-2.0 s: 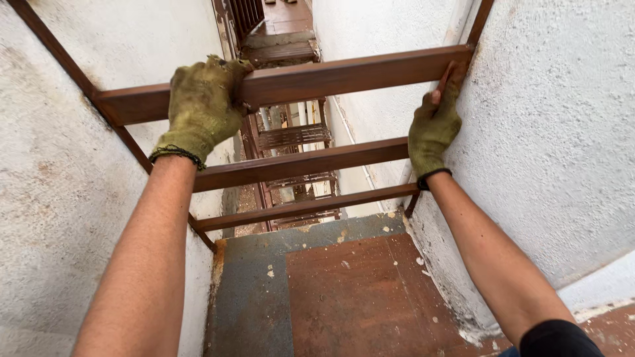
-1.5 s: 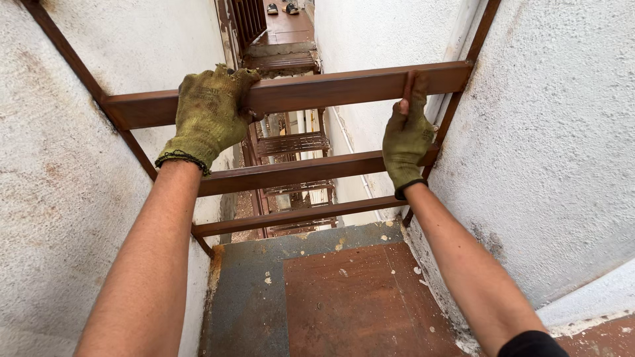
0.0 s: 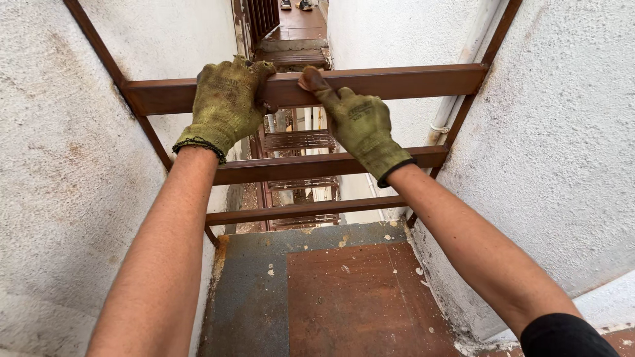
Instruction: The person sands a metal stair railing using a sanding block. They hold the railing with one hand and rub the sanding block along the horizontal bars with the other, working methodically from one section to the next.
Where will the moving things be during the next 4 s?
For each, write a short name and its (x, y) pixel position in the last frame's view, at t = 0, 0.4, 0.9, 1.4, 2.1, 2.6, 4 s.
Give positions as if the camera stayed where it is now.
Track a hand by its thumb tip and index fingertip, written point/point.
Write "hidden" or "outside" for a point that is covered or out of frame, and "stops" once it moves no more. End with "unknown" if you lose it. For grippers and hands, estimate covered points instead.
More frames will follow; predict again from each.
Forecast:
small reddish-brown sanding block: (308, 83) (424, 95) (390, 94) (461, 95) (468, 90) (459, 98) hidden
right hand: (338, 106)/(314, 78) (424, 104)/(425, 88) (391, 114)/(397, 90) (455, 108)/(478, 80) (461, 96)/(477, 78) (457, 94)/(471, 75) (500, 50)/(510, 44)

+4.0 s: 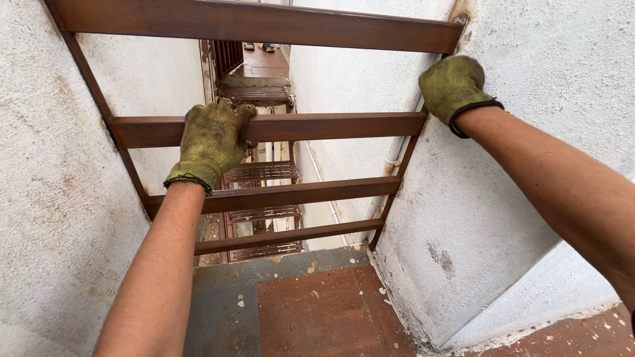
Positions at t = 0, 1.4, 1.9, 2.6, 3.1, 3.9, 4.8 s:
right hand: (444, 97)/(452, 92) (433, 105)/(441, 107) (439, 114)/(444, 114) (426, 115)/(435, 116) (439, 101)/(444, 99) (426, 45)/(437, 27) (431, 52)/(451, 30)

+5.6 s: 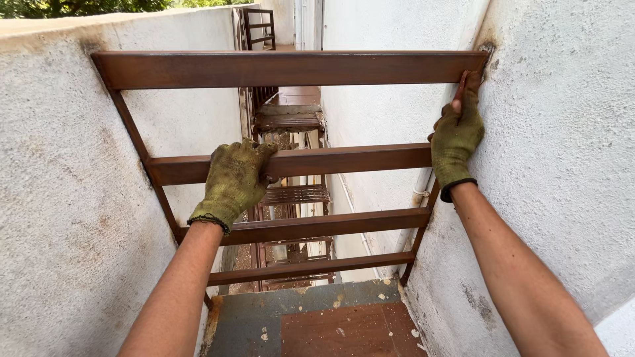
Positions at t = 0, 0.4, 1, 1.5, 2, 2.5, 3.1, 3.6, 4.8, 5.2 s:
small reddish-brown sanding block: (460, 88) (466, 89) (468, 67) (465, 77) (468, 85) (469, 83) (478, 72) (469, 67) (484, 70) (466, 92)
left hand: (265, 178)/(270, 149) (267, 178)/(274, 147) (273, 180)/(273, 150) (273, 183)/(273, 150) (275, 185)/(278, 155) (276, 184)/(277, 154) (275, 182)/(278, 152) stops
right hand: (458, 89)/(475, 72) (460, 95)/(475, 77) (462, 81)/(478, 56) (462, 92)/(474, 68) (459, 93)/(470, 80) (461, 93)/(476, 72) (469, 85)/(485, 63) (459, 78)/(482, 56) (476, 76)/(480, 66) (460, 99)/(474, 80)

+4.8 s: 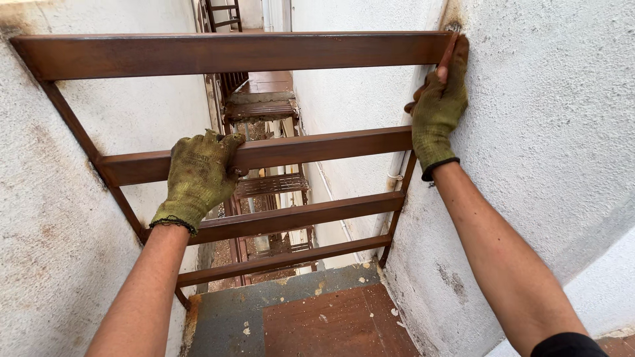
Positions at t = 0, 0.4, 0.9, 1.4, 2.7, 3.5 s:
small reddish-brown sanding block: (447, 55) (431, 77) (436, 67) (441, 37) (457, 30) (443, 71)
right hand: (440, 61)/(444, 50) (426, 84)/(438, 65) (433, 70)/(425, 68) (439, 40)/(445, 28) (453, 49)/(472, 23) (436, 80)/(447, 61)

